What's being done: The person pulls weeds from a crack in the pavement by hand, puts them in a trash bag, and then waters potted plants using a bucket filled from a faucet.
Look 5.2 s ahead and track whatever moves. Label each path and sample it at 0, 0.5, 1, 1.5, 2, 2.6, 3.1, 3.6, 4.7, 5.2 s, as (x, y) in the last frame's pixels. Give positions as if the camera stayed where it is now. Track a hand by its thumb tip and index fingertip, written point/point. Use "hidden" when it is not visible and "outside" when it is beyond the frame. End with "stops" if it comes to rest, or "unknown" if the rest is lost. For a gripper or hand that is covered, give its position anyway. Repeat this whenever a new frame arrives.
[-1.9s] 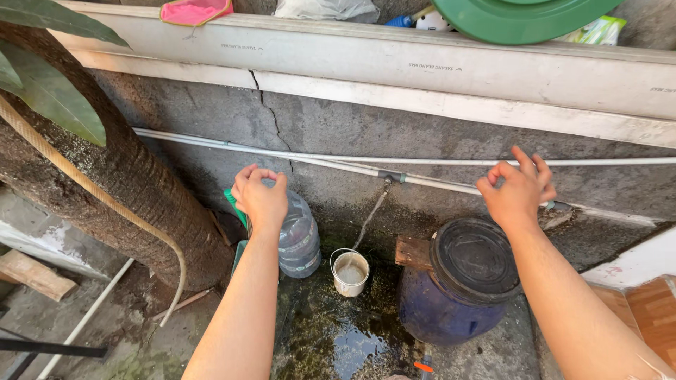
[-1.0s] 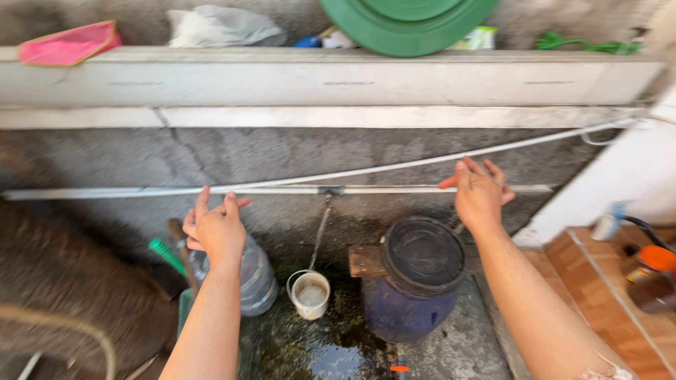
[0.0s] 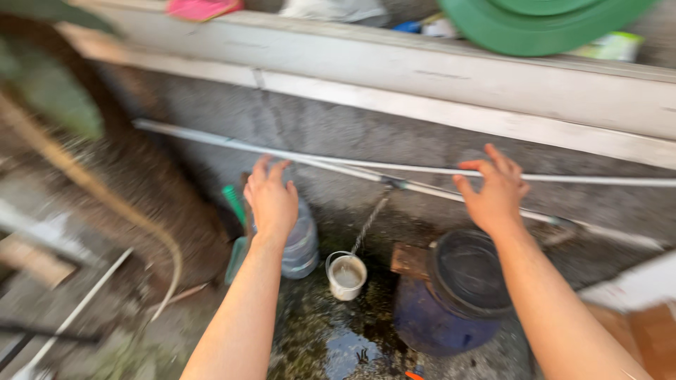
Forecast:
left hand: (290, 185)/(282, 162) (149, 302)/(104, 293) outside unknown
right hand: (456, 181)/(461, 172) (351, 192)/(358, 187) (189, 317)/(169, 296) outside outside outside outside outside outside outside

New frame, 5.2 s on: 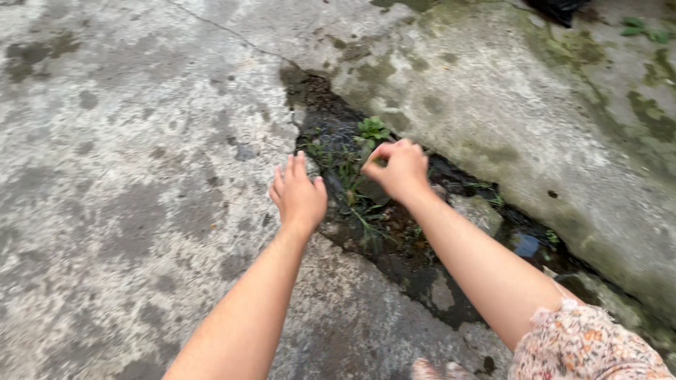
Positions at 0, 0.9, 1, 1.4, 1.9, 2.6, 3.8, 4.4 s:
long-bladed grass tuft: (354, 201) (354, 201) (354, 201) (354, 201) (337, 167) (340, 175) (348, 186) (327, 161)
left hand: (319, 181)/(299, 153) (318, 191)/(309, 185) (319, 192)/(310, 186) (319, 196)/(309, 191) (317, 198)/(309, 193) (317, 201)/(308, 195) (328, 206)/(330, 206) (285, 187)/(288, 184)
right hand: (365, 168)/(373, 161) (368, 222)/(373, 222) (367, 201)/(373, 200) (356, 196)/(345, 189) (355, 196)/(359, 192) (361, 183)/(360, 184) (361, 202)/(365, 208) (334, 178)/(338, 176)

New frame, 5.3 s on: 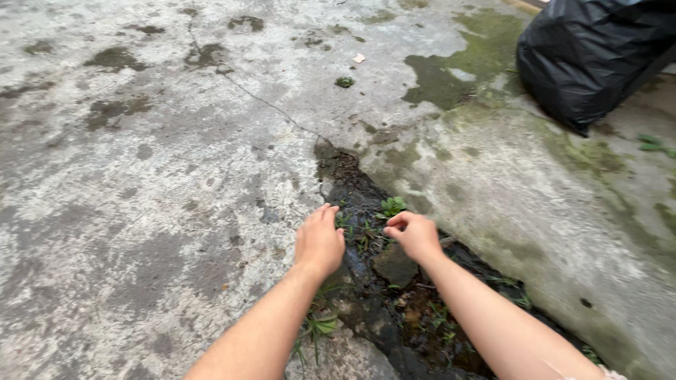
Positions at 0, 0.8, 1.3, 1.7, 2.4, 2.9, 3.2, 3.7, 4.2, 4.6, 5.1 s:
small grass tuft: (341, 221) (341, 221) (341, 221) (329, 220) (339, 253) hidden hidden hidden hidden hidden hidden
left hand: (340, 230)/(333, 207) (321, 246)/(309, 223) (317, 247)/(305, 225) (315, 247)/(302, 226) (305, 256)/(293, 236) (352, 259)/(341, 239) (392, 267)/(384, 246) (397, 280)/(388, 258) (397, 277)/(386, 255) stops
right hand: (388, 229)/(393, 223) (351, 213)/(355, 210) (359, 209)/(352, 213) (336, 233)/(338, 229) (343, 261)/(344, 247) (377, 305)/(369, 283) (445, 330)/(438, 315) (462, 321)/(460, 322) (466, 308)/(469, 308) (444, 330)/(454, 315) (443, 321)/(446, 322)

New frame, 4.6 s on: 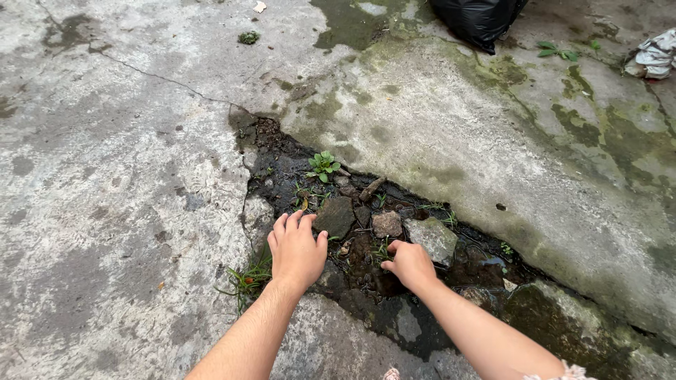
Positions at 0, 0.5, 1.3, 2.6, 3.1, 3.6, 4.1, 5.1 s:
thin grass sprig: (451, 218) (451, 218) (451, 218) (451, 218) (451, 218) (447, 213) (466, 201) (470, 184)
left hand: (322, 235)/(310, 216) (319, 237)/(308, 219) (205, 227)/(193, 212) (343, 209)/(331, 183) (357, 209)/(346, 187) (392, 206)/(381, 181) (386, 205)/(375, 179) (374, 210)/(362, 186)
right hand: (383, 267)/(390, 251) (381, 259)/(384, 259) (252, 283)/(244, 272) (376, 208)/(379, 205) (461, 195)/(466, 187) (451, 221)/(451, 215) (466, 198)/(465, 199) (470, 188)/(473, 184)

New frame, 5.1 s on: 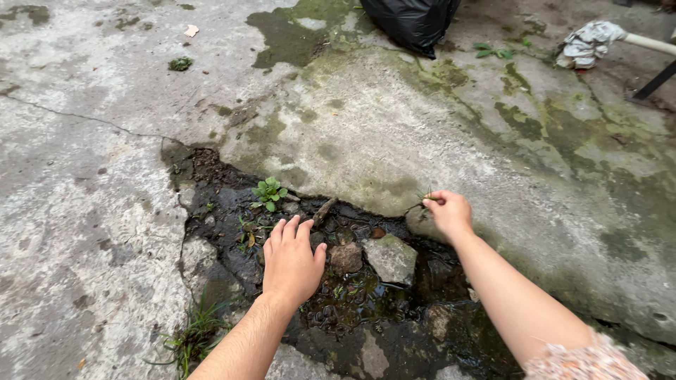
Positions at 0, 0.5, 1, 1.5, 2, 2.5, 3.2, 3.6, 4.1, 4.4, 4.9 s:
thin grass sprig: (425, 201) (296, 247) (179, 348) hidden hidden hidden hidden hidden hidden hidden hidden
left hand: (320, 247)/(306, 221) (193, 254)/(176, 232) (107, 314)/(83, 292) (175, 259)/(155, 235) (197, 265)/(177, 242) (183, 272)/(163, 249) (167, 280)/(144, 259) (150, 285)/(128, 265) stops
right hand: (425, 204)/(428, 199) (306, 246)/(301, 241) (203, 336)/(178, 343) (279, 209)/(286, 206) (267, 237)/(272, 226) (265, 240)/(273, 235) (238, 251)/(243, 246) (221, 250)/(227, 250) (180, 338)/(167, 336) (230, 235)/(237, 222) (234, 240)/(232, 231)

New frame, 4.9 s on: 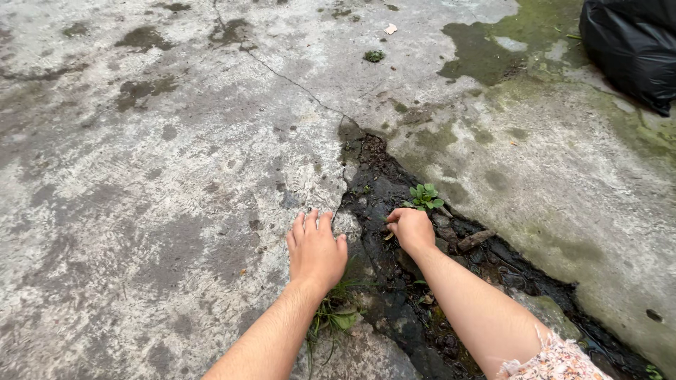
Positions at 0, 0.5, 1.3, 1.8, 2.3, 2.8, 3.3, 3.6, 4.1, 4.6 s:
leafy green rosette weed: (425, 197) (425, 197) (425, 197) (425, 197) (420, 194) (423, 197) (420, 195) (415, 198) (423, 201) (416, 223)
left hand: (338, 237)/(325, 213) (325, 241)/(314, 217) (328, 242)/(313, 222) (359, 232)/(350, 204) (356, 227)/(343, 198) (354, 228)/(338, 201) (351, 228)/(335, 199) (348, 227)/(333, 198) (347, 228)/(331, 198) (335, 233)/(320, 206)
right hand: (390, 229)/(390, 220) (381, 229)/(381, 230) (418, 219)/(422, 218) (420, 209)/(430, 194) (417, 210)/(421, 193) (436, 200)/(433, 200) (424, 198)/(426, 198) (413, 212)/(413, 205) (421, 209)/(418, 206) (409, 216)/(407, 216)

